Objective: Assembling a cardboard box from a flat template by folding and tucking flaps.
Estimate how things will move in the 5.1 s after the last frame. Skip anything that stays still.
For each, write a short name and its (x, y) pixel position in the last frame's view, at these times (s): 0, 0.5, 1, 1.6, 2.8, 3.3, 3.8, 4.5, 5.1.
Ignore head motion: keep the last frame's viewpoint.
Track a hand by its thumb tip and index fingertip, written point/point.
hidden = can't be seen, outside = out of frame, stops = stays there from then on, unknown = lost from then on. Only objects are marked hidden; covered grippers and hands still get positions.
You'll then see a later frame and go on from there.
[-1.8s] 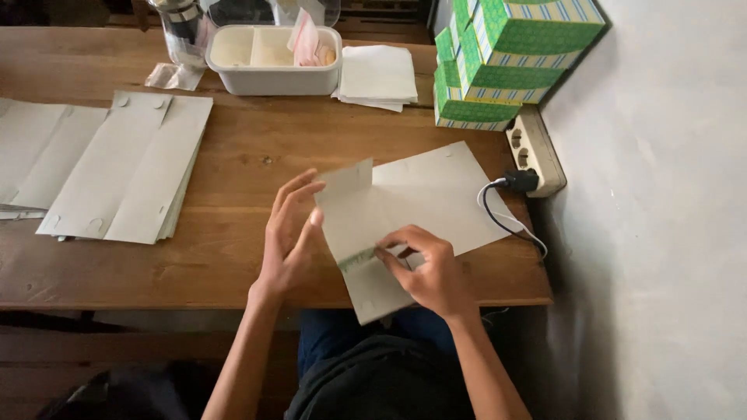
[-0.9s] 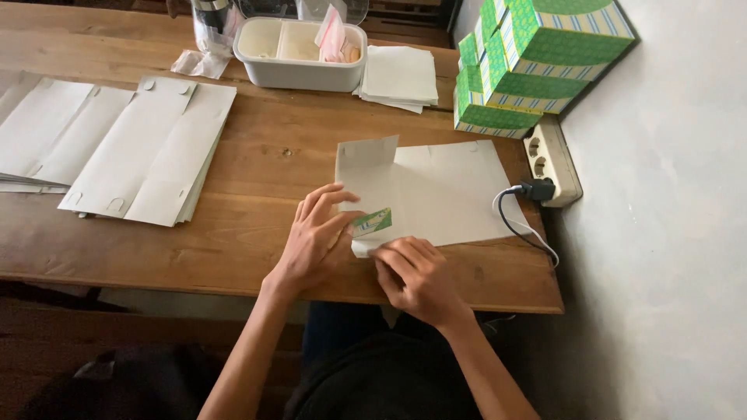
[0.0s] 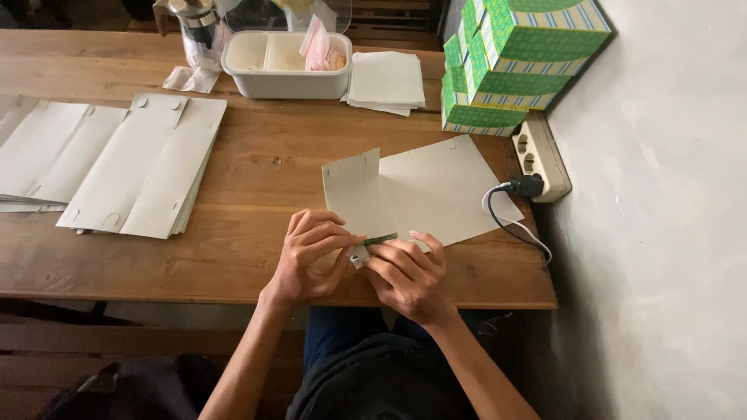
left hand: (352, 250)/(359, 245) (353, 250)/(356, 248) (347, 250)/(357, 247) (350, 253)/(359, 249) (351, 255)/(357, 249) (367, 276)/(362, 251) (363, 259)/(361, 247) (359, 258)/(357, 251) (366, 259)/(365, 245)
right hand: (365, 255)/(364, 261) (364, 259)/(366, 263) (364, 259)/(363, 263) (364, 257)/(364, 264) (368, 257)/(365, 261) (371, 255)/(368, 260) (370, 256)/(372, 238) (372, 255)/(373, 243) (378, 250)/(380, 241)

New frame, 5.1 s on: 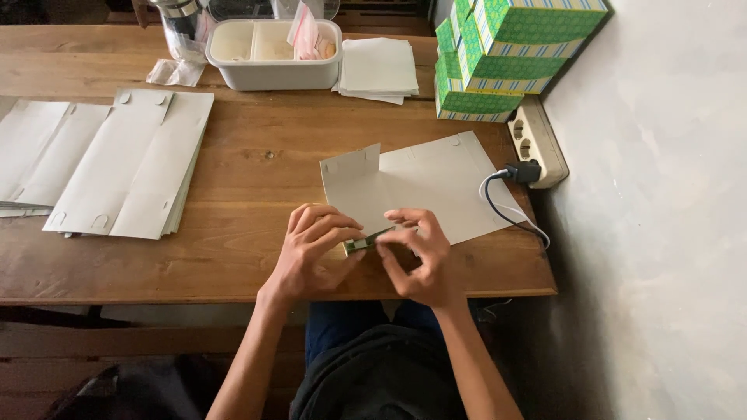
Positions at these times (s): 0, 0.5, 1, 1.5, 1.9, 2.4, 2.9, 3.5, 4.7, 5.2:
left hand: (365, 252)/(363, 238) (362, 252)/(363, 239) (356, 254)/(363, 243) (357, 259)/(365, 244) (360, 258)/(365, 245) (357, 251)/(359, 243) (358, 249)/(361, 241) (354, 253)/(356, 247) (356, 260)/(347, 256) (351, 257)/(346, 252)
right hand: (377, 243)/(379, 234) (369, 246)/(370, 245) (363, 250)/(371, 249) (364, 247)/(364, 251) (365, 246)/(365, 249) (368, 247)/(368, 239) (373, 244)/(374, 241) (363, 249)/(369, 250) (366, 252)/(371, 258) (363, 252)/(367, 247)

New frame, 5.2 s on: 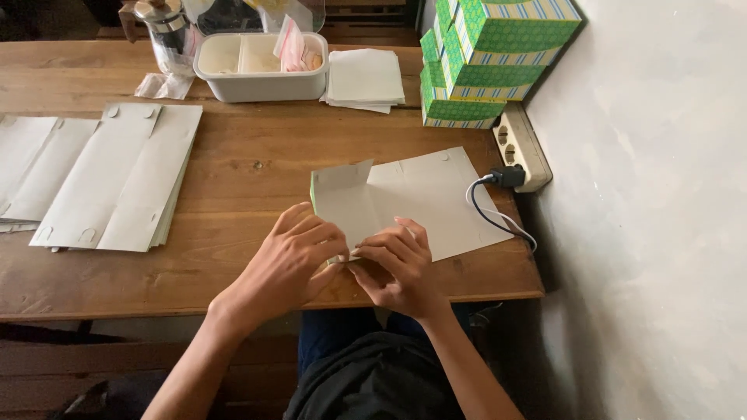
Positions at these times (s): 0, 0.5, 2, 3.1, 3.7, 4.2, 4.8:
grey and green cardboard box template: (396, 209) (391, 207) (375, 205) (390, 207) (384, 203) (384, 207) (377, 203)
left hand: (338, 265)/(332, 260) (343, 265)/(342, 265) (364, 272)/(368, 271) (389, 244)/(368, 256) (382, 248)/(377, 251) (376, 251)/(375, 253) (380, 241)/(380, 246)
right hand: (349, 260)/(352, 255) (356, 261)/(361, 231) (380, 245)/(382, 245) (396, 256)/(398, 244) (393, 253)/(393, 255) (386, 258)/(381, 264) (395, 248)/(389, 252)

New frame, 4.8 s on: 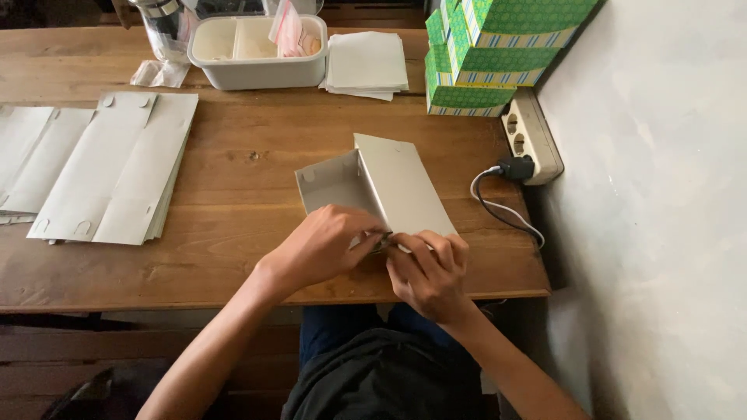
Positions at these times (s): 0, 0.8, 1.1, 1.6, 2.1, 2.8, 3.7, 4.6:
grey and green cardboard box template: (373, 198) (356, 206) (360, 207) (358, 206) (361, 207) (363, 206) (365, 211) (371, 218)
left hand: (377, 237)/(376, 243) (380, 237)/(387, 233) (381, 241)/(388, 234) (380, 238)/(386, 232) (383, 238)/(386, 233) (388, 242)/(394, 233) (376, 244)/(386, 239) (374, 255)/(372, 259)
right hand: (392, 246)/(386, 249) (397, 240)/(395, 251) (394, 240)/(394, 238) (398, 250)/(401, 237) (397, 247)/(403, 240) (399, 250)/(400, 248) (401, 252)/(391, 257) (389, 270)/(379, 270)

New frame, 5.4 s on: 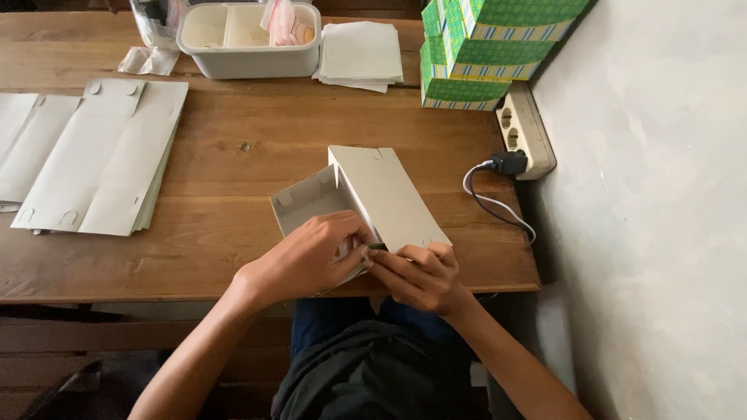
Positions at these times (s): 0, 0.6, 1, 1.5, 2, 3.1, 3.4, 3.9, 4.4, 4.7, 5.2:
left hand: (362, 252)/(362, 253) (359, 251)/(363, 254) (357, 254)/(360, 257) (355, 255)/(362, 254) (358, 262)/(367, 256) (369, 271)/(372, 263) (368, 274)/(364, 269) (367, 262)/(355, 260) (362, 261)/(353, 265) (363, 260)/(351, 264) (365, 265)/(350, 272)
right hand: (383, 273)/(363, 265) (384, 275)/(368, 269) (383, 274)/(364, 268) (388, 277)/(365, 269) (391, 274)/(367, 266) (375, 258)/(383, 256) (374, 267)/(382, 261) (373, 256)/(371, 249) stops

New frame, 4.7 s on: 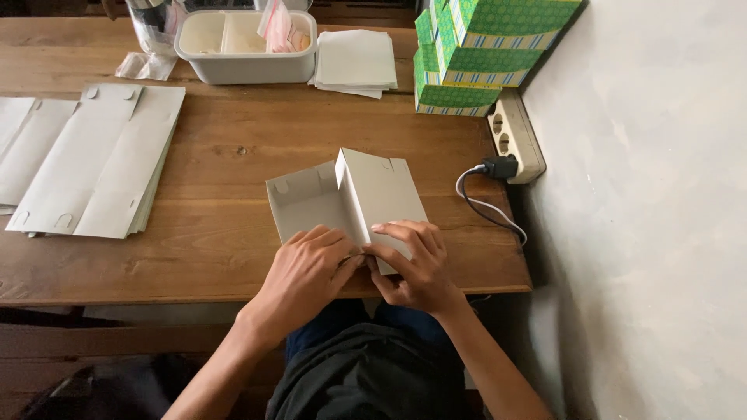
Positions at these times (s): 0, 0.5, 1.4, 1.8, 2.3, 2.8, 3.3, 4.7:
grey and green cardboard box template: (349, 211) (349, 214) (348, 210) (336, 212) (353, 205) (351, 195) (325, 210) (303, 195)
left hand: (357, 262)/(346, 266) (359, 267)/(345, 275) (347, 262)/(333, 262) (299, 257)/(303, 246) (296, 206)/(298, 192) (305, 169)/(315, 148) (342, 160)/(356, 158) (300, 238)/(299, 238)
right hand: (371, 256)/(364, 249) (369, 258)/(365, 251) (373, 257)/(359, 237) (396, 267)/(377, 249) (323, 292)/(323, 286) (341, 215)/(339, 207) (381, 237)/(377, 219) (388, 246)/(385, 244)

